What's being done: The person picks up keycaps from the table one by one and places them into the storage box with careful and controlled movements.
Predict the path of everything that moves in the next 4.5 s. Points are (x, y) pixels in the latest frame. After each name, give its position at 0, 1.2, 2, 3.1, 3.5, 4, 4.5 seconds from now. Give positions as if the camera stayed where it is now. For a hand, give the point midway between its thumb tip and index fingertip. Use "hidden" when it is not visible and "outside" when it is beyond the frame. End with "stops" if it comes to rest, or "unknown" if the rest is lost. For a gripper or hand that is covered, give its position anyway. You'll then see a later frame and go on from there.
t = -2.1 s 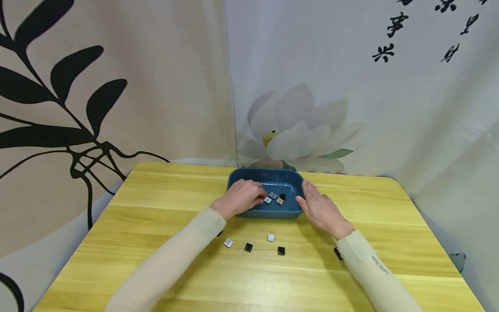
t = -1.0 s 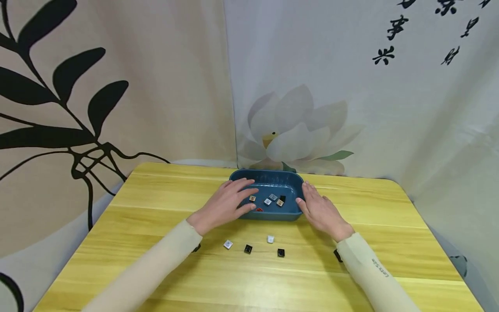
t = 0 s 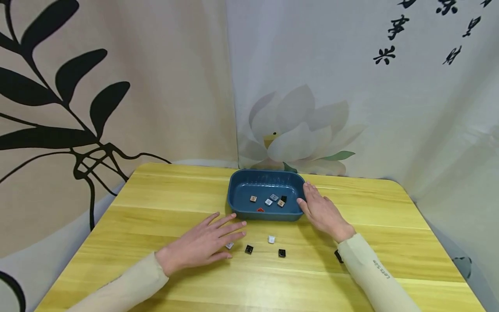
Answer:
left hand: (234, 244) (225, 247) (233, 215) (245, 197) (244, 191) stops

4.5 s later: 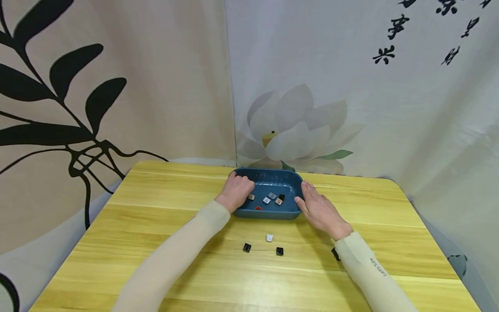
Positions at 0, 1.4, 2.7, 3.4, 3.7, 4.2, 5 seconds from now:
black keycap: (247, 248) (247, 248) hidden hidden hidden (258, 224) hidden
left hand: (245, 190) (258, 216) (249, 256) (245, 250) (245, 248) (255, 229) (250, 199)

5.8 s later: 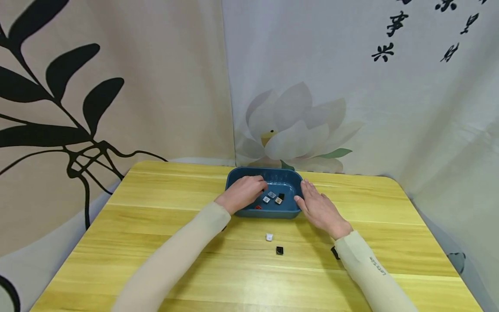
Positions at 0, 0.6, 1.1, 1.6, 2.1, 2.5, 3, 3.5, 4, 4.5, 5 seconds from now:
left hand: (260, 192) (260, 193) (262, 192) (268, 191) (270, 200) (269, 213) (273, 234) (277, 243) (271, 243) (264, 241) (263, 240)

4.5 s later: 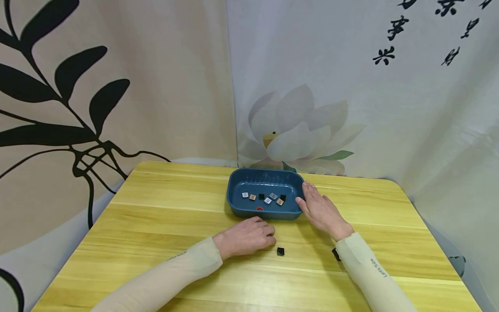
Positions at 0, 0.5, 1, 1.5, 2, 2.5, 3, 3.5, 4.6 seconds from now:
left hand: (266, 241) (264, 240) (263, 232) (260, 217) (253, 203) (251, 200) (249, 203) (250, 199) (234, 190)

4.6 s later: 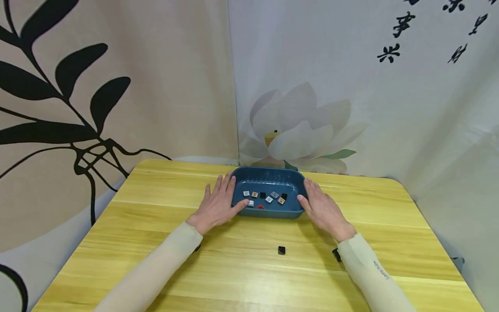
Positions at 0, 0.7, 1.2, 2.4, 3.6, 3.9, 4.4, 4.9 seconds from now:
black keycap: (281, 250) (281, 250) (281, 250) hidden (284, 213) (282, 204) (280, 198) hidden
right hand: (297, 188) (279, 216) (265, 244) (276, 255) (275, 215) (274, 207) (271, 199) unknown

